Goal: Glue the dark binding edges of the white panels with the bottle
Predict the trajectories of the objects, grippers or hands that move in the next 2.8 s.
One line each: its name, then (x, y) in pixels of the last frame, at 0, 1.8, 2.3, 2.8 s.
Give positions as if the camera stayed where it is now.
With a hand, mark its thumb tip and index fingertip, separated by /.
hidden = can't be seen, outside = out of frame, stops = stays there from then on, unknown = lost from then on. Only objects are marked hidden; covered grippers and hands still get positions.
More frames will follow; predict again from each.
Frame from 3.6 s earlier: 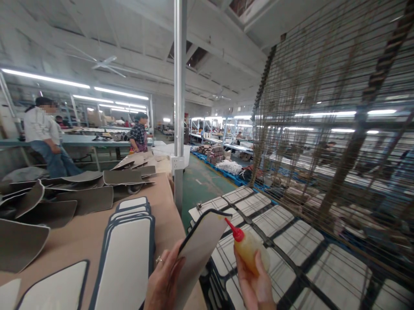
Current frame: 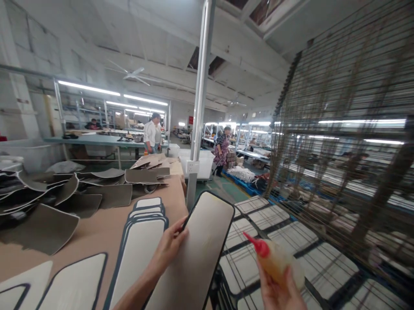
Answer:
glue bottle with red nozzle: hidden (293, 282) (259, 300) (260, 294)
white panel with dark binding: (194, 257) (206, 267) (209, 273) (204, 271)
left hand: (191, 230)/(191, 220) (205, 228)/(203, 216) (209, 230)/(209, 219) (205, 231)/(206, 220)

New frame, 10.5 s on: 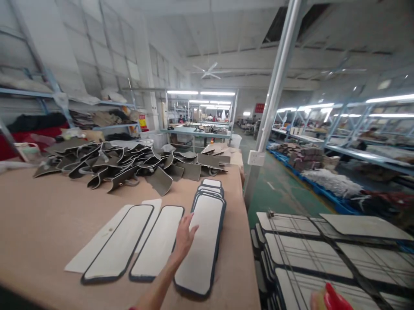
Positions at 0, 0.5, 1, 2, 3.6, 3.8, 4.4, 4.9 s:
glue bottle with red nozzle: hidden hidden (278, 220) (326, 292) hidden (387, 304) outside outside
white panel with dark binding: (202, 241) (202, 241) (209, 245) (213, 252) (190, 273) (191, 274) (188, 273) (185, 271)
left hand: (197, 225)/(197, 216) (203, 208)/(204, 197) (198, 223)/(196, 224) (218, 214)/(220, 212) (214, 274)/(233, 271) (215, 268)/(233, 269) (212, 258)/(231, 259) (209, 244)/(228, 249)

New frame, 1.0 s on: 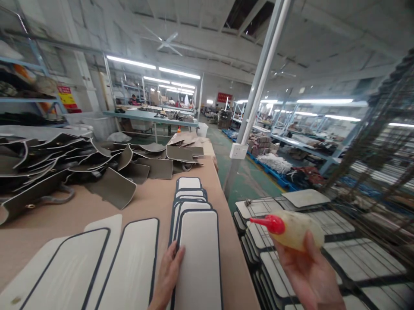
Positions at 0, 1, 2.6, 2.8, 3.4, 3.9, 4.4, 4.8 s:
glue bottle with red nozzle: (294, 230) (359, 305) hidden outside outside outside outside outside
white panel with dark binding: (199, 260) (220, 287) outside outside outside outside outside outside
left hand: (185, 241)/(180, 239) (229, 243)/(222, 230) outside outside outside outside/(266, 307) (241, 308)/(252, 289) (228, 283)/(241, 271)
right hand: (303, 226)/(296, 216) outside/(356, 293) unknown

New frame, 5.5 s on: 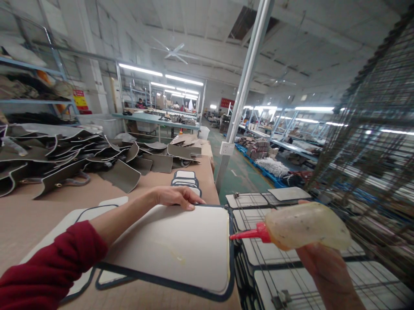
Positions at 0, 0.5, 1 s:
glue bottle with red nozzle: (302, 227) (303, 250) (310, 246)
white panel with dark binding: (168, 245) (166, 242) (164, 237)
left hand: (194, 211)/(207, 214) (192, 209)/(205, 210) (190, 205)/(202, 204)
right hand: (299, 236)/(295, 203) (304, 256)/(298, 220) (305, 253)/(294, 226)

